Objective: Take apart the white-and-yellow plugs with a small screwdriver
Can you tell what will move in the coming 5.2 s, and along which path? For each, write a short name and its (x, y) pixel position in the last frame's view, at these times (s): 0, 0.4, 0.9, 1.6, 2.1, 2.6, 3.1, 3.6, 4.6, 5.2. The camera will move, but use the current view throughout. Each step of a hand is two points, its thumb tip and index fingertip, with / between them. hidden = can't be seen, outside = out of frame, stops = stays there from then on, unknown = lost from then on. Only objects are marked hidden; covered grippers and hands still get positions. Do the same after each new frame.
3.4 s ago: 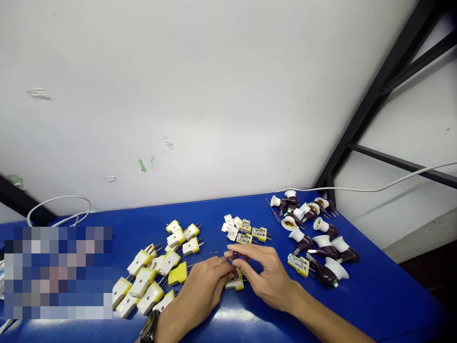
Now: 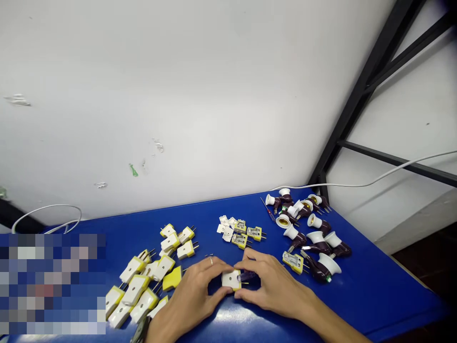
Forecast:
small purple-handled screwdriver: (247, 275) (294, 259) (268, 272) (268, 268) (263, 269) (260, 272) (260, 268) (253, 270) (244, 268) (253, 258)
white-and-yellow plug: (231, 279) (160, 249) (164, 252) (180, 258) (175, 259) stops
white-and-yellow plug: (293, 261) (292, 262) (266, 263) (257, 270) (253, 272) (245, 274) (247, 275) (237, 275) (228, 273) (229, 273)
white plug cover: (228, 234) (228, 234) (228, 234) (228, 234) (228, 236) (228, 249) (220, 256) (231, 272) (226, 273) (226, 273)
left hand: (231, 284)/(237, 271) (157, 252)/(158, 242) (168, 251)/(169, 239) (188, 257)/(191, 245) (227, 248)/(229, 237) (224, 246)/(233, 240) (220, 264)/(227, 249) (230, 277)/(239, 267) (224, 280)/(232, 262) (205, 254)/(206, 261)
right hand: (236, 299)/(232, 273) (288, 264)/(286, 254) (268, 271)/(262, 274) (261, 274)/(254, 255) (251, 275)/(249, 264) (252, 282)/(244, 266) (255, 282)/(247, 263) (244, 287)/(241, 265) (235, 290)/(232, 261) (244, 258)/(241, 256)

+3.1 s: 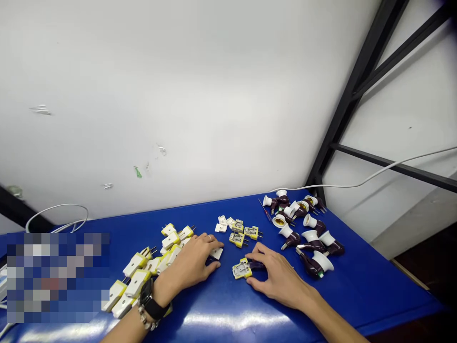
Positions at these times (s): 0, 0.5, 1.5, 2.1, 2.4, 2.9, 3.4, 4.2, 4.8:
small purple-handled screwdriver: (256, 265) (249, 268) (240, 266) (248, 255) (255, 239) (243, 241) (243, 241) (236, 245) (230, 247)
white-and-yellow plug: (242, 270) (232, 270) (224, 269) stops
white plug cover: (216, 252) (227, 267) (222, 269) (223, 268) (223, 268) (223, 268) (223, 268) hidden hidden
left hand: (217, 261)/(224, 247) (226, 273)/(235, 264) (221, 276)/(228, 259) (203, 252)/(204, 259) (208, 252)/(210, 259) (221, 257)/(226, 255) (220, 257)/(226, 258) (224, 268)/(233, 263) (223, 262)/(228, 265)
right hand: (250, 278)/(243, 261) (239, 283)/(237, 263) (231, 286)/(229, 259) (240, 255)/(236, 252) (255, 233)/(251, 232) (259, 229)/(251, 230) (258, 231)/(251, 232) (237, 244)/(233, 247) (221, 248)/(224, 251)

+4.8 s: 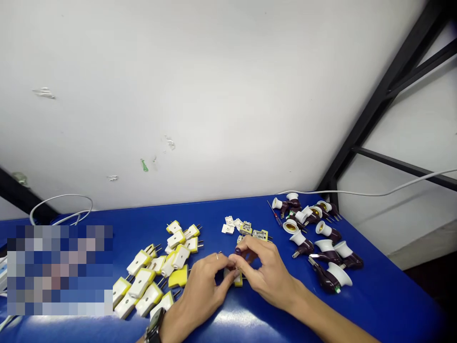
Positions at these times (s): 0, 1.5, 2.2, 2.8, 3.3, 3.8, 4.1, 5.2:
small purple-handled screwdriver: (243, 254) (239, 259) (236, 258) (238, 260) (237, 263) (236, 258) (239, 262) (253, 234)
left hand: (232, 268)/(237, 271) (230, 265)/(229, 279) (225, 269)/(230, 279) (229, 266)/(227, 279) (227, 268)/(234, 276) (228, 265)/(231, 278) (227, 266)/(231, 280) (232, 284)/(237, 268)
right hand: (233, 255)/(236, 259) (229, 266)/(233, 255) (233, 262)/(231, 263) (229, 267)/(232, 261) (232, 269)/(227, 262) (234, 263)/(226, 253) (232, 267)/(229, 253) (251, 239)/(243, 238)

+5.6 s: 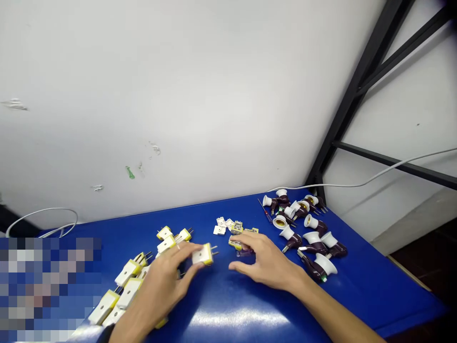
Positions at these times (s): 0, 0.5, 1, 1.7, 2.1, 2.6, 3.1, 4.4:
small purple-handled screwdriver: (245, 252) (249, 245) (243, 255) (242, 256) (242, 259) (242, 260) (242, 262) (246, 241)
white-and-yellow plug: (203, 255) (167, 250) stops
white-and-yellow plug: (236, 244) (236, 242) (230, 248) (227, 256) (227, 261) (227, 264) (226, 265) (231, 265)
white plug cover: (200, 256) (180, 253) (163, 250) stops
white plug cover: (219, 230) (219, 230) (219, 235) (217, 247) (224, 262) (225, 265) (224, 265) (229, 265)
left hand: (199, 260)/(202, 247) (174, 254)/(178, 241) (216, 240)/(222, 244) (215, 253)/(224, 241) (218, 268)/(225, 264) (221, 272)/(226, 264) (222, 271)/(229, 263) (208, 264)/(211, 272)
right hand: (230, 266)/(228, 243) (243, 253)/(242, 238) (242, 261)/(233, 252) (235, 264)/(229, 247) (235, 270)/(229, 249) (235, 274)/(226, 253) (235, 273)/(226, 255) (238, 244)/(238, 243)

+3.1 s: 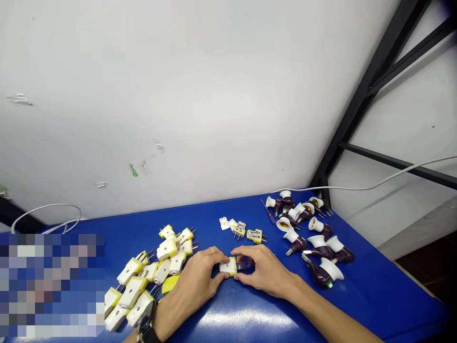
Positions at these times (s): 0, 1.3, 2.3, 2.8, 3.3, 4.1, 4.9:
small purple-handled screwdriver: (245, 264) (249, 243) (246, 243) (248, 246) (249, 245) (239, 251) (237, 252)
white-and-yellow plug: (228, 267) (234, 267) (234, 267) (234, 267) (237, 268) (237, 270) (235, 273)
left hand: (224, 273)/(232, 264) (210, 265)/(213, 273) (226, 259)/(229, 261) (227, 263)/(234, 259) (230, 265)/(241, 261) (231, 261)/(237, 265) (230, 262)/(240, 270)
right hand: (237, 276)/(228, 256) (241, 246)/(241, 245) (258, 228)/(252, 233) (252, 236)/(248, 242) (242, 245)/(240, 249) (230, 253)/(230, 252) (233, 256)/(225, 250)

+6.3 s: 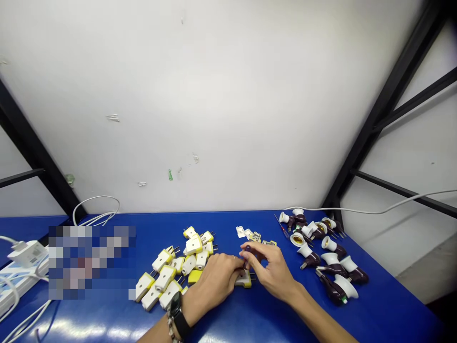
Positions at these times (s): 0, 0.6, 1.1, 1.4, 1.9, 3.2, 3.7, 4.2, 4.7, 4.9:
small purple-handled screwdriver: (249, 252) (248, 251) (285, 232) (278, 248) (277, 259) (268, 265) stops
white-and-yellow plug: (243, 279) (243, 278) (243, 279) (198, 226) (207, 236) (194, 220) stops
white-and-yellow plug: (271, 244) (271, 244) (271, 244) (268, 246) (267, 259) (258, 268) (256, 269) (254, 268) stops
white plug cover: (241, 279) (241, 278) (242, 279) (199, 226) hidden hidden hidden hidden hidden hidden
white plug cover: (241, 232) (241, 232) (241, 232) (241, 232) (241, 232) (242, 233) (240, 241) (241, 242) (249, 253) (248, 252)
left hand: (238, 269)/(243, 276) (237, 269)/(244, 275) (240, 285)/(247, 271) (202, 228)/(201, 223) (216, 232)/(218, 229) (231, 234)/(246, 229) (238, 239)/(238, 242) (235, 243)/(240, 240) (243, 256)/(251, 249) (242, 255)/(248, 253)
right hand: (243, 252)/(238, 250) (241, 253)/(239, 255) (271, 229)/(269, 229) (271, 253)/(270, 241) (273, 265)/(269, 253) (263, 279)/(260, 265) (261, 280)/(256, 266) (259, 280)/(251, 253) (257, 278)/(251, 245) (258, 277)/(252, 244)

